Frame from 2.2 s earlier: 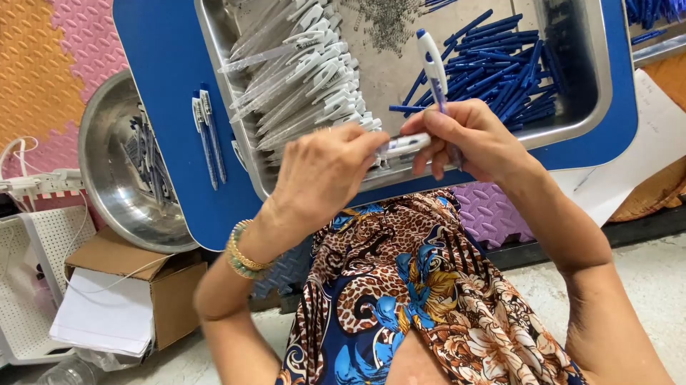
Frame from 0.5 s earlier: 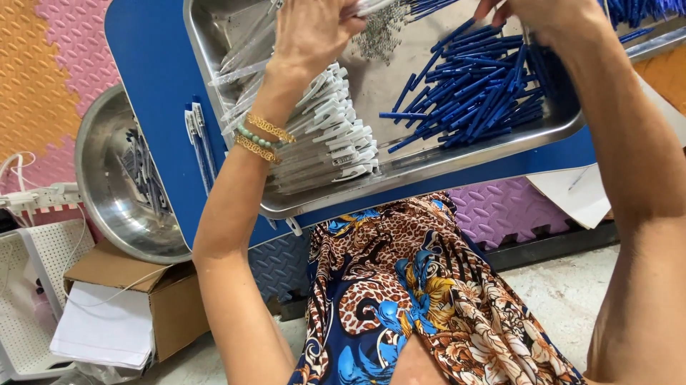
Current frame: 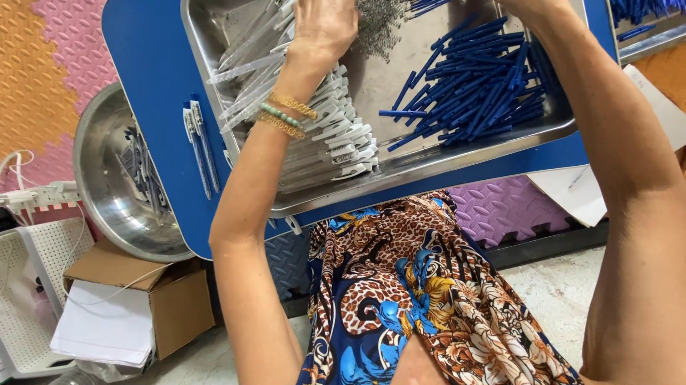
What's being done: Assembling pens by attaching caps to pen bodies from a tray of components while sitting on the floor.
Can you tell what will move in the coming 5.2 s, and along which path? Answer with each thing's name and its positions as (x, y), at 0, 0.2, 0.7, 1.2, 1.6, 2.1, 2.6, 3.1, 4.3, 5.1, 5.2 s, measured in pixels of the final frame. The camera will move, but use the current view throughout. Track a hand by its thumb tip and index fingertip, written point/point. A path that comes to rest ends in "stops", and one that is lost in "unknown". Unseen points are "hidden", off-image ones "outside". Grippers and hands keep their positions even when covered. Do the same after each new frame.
white and blue click pen: hidden hidden (553, 43) (492, 83) (519, 76) (513, 99) (510, 116) (432, 143) (460, 269) (452, 160) (455, 161)
clear pen barrel with white clip: (371, 9) (379, 10) (270, 144) (265, 67) hidden hidden hidden hidden hidden hidden hidden
clear pen barrel with white clip: (196, 150) (196, 150) (196, 150) (196, 150) (198, 153) (201, 156) (188, 169) (308, 170) (363, 210) (370, 219) (370, 219)
blue plastic plunger tube: hidden hidden hidden hidden hidden hidden hidden (296, 111) (362, 151) (398, 182) (401, 182)
left hand: (361, 15)/outside (368, 32)/(374, 1) (268, 148)/(259, 123) (263, 92)/(245, 65) (201, 102)/(181, 81) (216, 150)/(198, 139) (207, 166)/(204, 149) (321, 178)/(318, 143) (373, 223)/(363, 183) (373, 225)/(378, 191) (375, 224)/(379, 191)

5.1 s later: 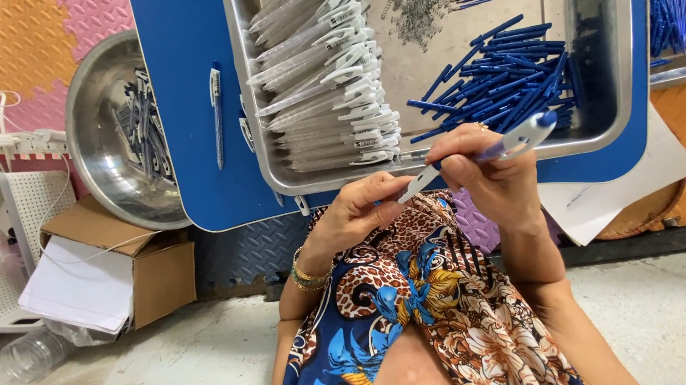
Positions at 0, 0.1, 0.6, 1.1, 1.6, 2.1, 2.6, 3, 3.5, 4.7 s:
white and blue click pen: (502, 148) (504, 149) (646, 92) (570, 87) (469, 116) (471, 120) (501, 105) (509, 114) (539, 101) (563, 50)
clear pen barrel with white clip: (401, 200) (401, 200) (400, 199) (402, 190) (371, 157) (361, 159) (370, 160) (370, 157) (358, 150) (312, 90)
blue plastic plunger tube: (437, 165) (439, 166) (519, 135) (533, 104) hidden hidden hidden hidden hidden hidden
thin blue ink refill: hidden hidden hidden hidden hidden hidden (447, 133) (455, 122) (460, 114) (510, 20)
left hand: (401, 207)/(413, 173) (402, 207)/(413, 173) (401, 206)/(416, 176) (406, 196)/(418, 166) (382, 151)/(395, 147) (394, 152)/(387, 159) (353, 159)/(396, 136) (352, 153)/(386, 135) (356, 144)/(368, 134) (396, 65)/(395, 89)
right hand: (449, 158)/(433, 152) (447, 154)/(437, 147) (571, 94)/(556, 102) (539, 95)/(538, 106) (434, 131)/(409, 140) (433, 140)/(409, 142) (448, 137)/(442, 131) (487, 107)/(466, 114) (518, 93)/(494, 96) outside

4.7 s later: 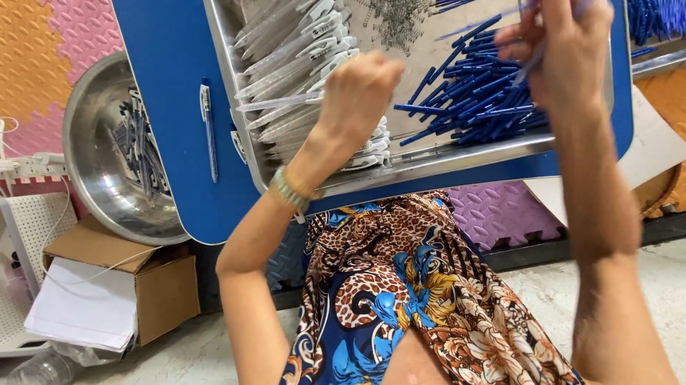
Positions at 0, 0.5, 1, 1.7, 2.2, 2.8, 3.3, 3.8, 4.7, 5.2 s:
white and blue click pen: (541, 48) hidden hidden (520, 142) (462, 160) (464, 173) (457, 210) (511, 118) (555, 74) (558, 69)
clear pen barrel with white clip: (209, 132) (209, 132) (201, 128) (241, 173) (350, 181) (359, 182) (361, 179) (368, 184) (373, 197) (380, 196)
blue plastic plunger tube: hidden hidden hidden (203, 112) (350, 114) (359, 121) (364, 114) (399, 127) (451, 131) (525, 105)
left hand: (381, 71)/(382, 95) (376, 40)/(382, 33) (210, 140)/(194, 124) (258, 181)/(250, 152) (354, 184)/(369, 152) (367, 186)/(374, 153) (370, 188)/(368, 152) (371, 189)/(381, 157) (377, 196)/(394, 169) (377, 196)/(393, 169)

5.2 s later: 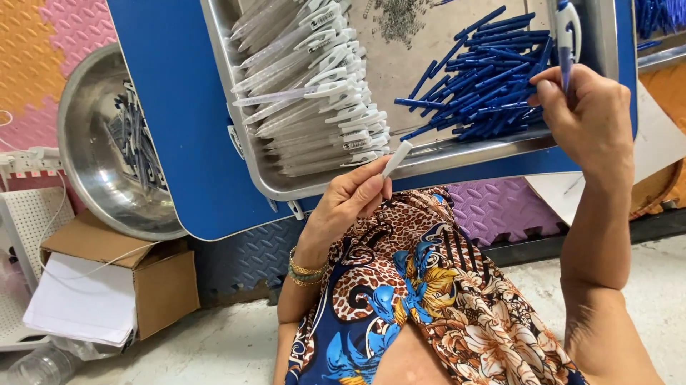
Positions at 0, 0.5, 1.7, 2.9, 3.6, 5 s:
white and blue click pen: (566, 51) (579, 64) (430, 112) (488, 98) (503, 83) hidden
clear pen barrel with white clip: (381, 182) (368, 172) (312, 151) (293, 81) hidden hidden
thin blue ink refill: hidden hidden (394, 142) (425, 127) (427, 113) hidden
left hand: (377, 183)/(393, 156) (366, 167)/(391, 149) (332, 143)/(339, 167) (302, 84)/(298, 69) (353, 101)/(336, 36) (375, 1)/(391, 14)
right hand: (545, 82)/(534, 85) (532, 82)/(528, 85) (402, 141)/(390, 139) (450, 125)/(439, 123) (456, 114)/(448, 110) unknown

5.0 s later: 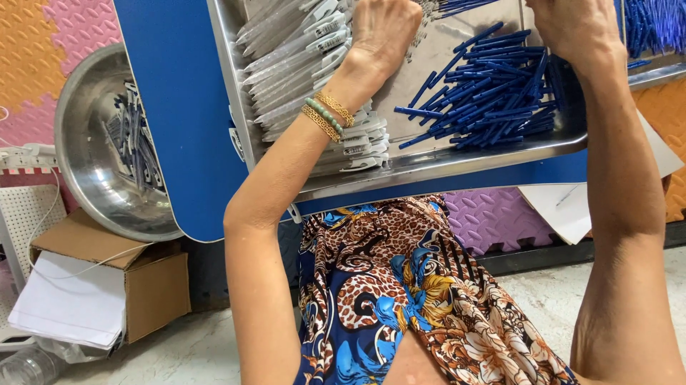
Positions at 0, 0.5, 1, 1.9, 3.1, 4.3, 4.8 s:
white and blue click pen: hidden hidden hidden (574, 100) (479, 154) (476, 189) (465, 78)
clear pen barrel with white clip: (237, 147) (238, 146) (240, 146) (240, 152) (355, 158) (372, 161) (382, 172)
blue plastic plunger tube: hidden hidden hidden hidden (355, 98) (376, 92) (409, 122)
left hand: (379, 13)/(394, 26) (263, 79)/(252, 59) (248, 160)/(240, 145) (239, 163)/(235, 156) (353, 168)/(366, 137) (369, 173)/(375, 135) (374, 182)/(393, 148)

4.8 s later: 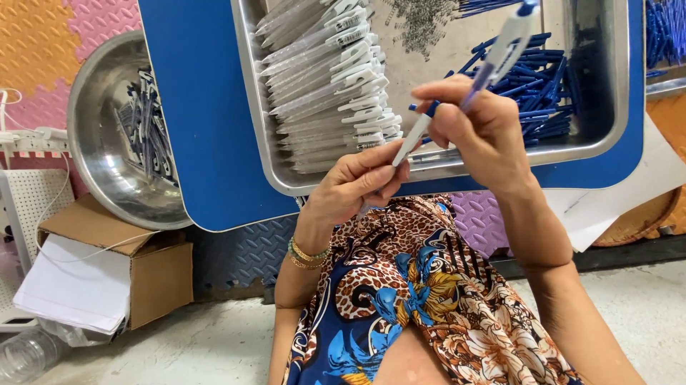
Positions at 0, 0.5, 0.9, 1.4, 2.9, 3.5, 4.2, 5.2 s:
white and blue click pen: (488, 68) (596, 32) (556, 54) (551, 78) (450, 84) (483, 71) (512, 67) (516, 69)
clear pen barrel with white clip: (397, 163) (396, 176) (396, 175) (396, 172) (362, 107) (377, 91) (337, 104) (317, 103)
blue plastic plunger tube: (431, 109) (494, 92) (538, 97) (531, 98) (541, 98) (541, 98) hidden hidden
left hand: (388, 172)/(409, 139) (392, 183)/(413, 154) (392, 180)/(412, 151) (390, 175)/(411, 147) (387, 107)/(388, 120) (373, 94)/outside (311, 108)/(300, 96) (304, 111)/(297, 103)
right hand: (438, 106)/(417, 94) (538, 48)/(521, 71) (538, 87)/(548, 89) (535, 97)/(556, 87) (426, 109)/(408, 113) (451, 104)/(432, 110) (467, 108)/(458, 102) (472, 108)/(463, 99)

